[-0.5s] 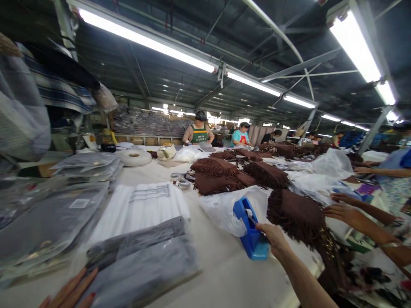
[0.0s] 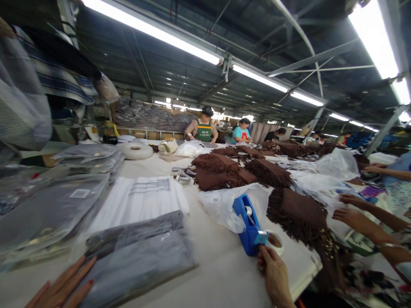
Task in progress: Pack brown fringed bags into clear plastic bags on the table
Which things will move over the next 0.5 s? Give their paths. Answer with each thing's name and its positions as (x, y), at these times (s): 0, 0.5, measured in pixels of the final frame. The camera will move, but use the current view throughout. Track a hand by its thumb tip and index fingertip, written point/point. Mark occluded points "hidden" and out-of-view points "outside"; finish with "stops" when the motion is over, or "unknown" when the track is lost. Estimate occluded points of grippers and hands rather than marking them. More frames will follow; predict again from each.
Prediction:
right hand: (259, 246)/(257, 251) (138, 263)/(143, 277)

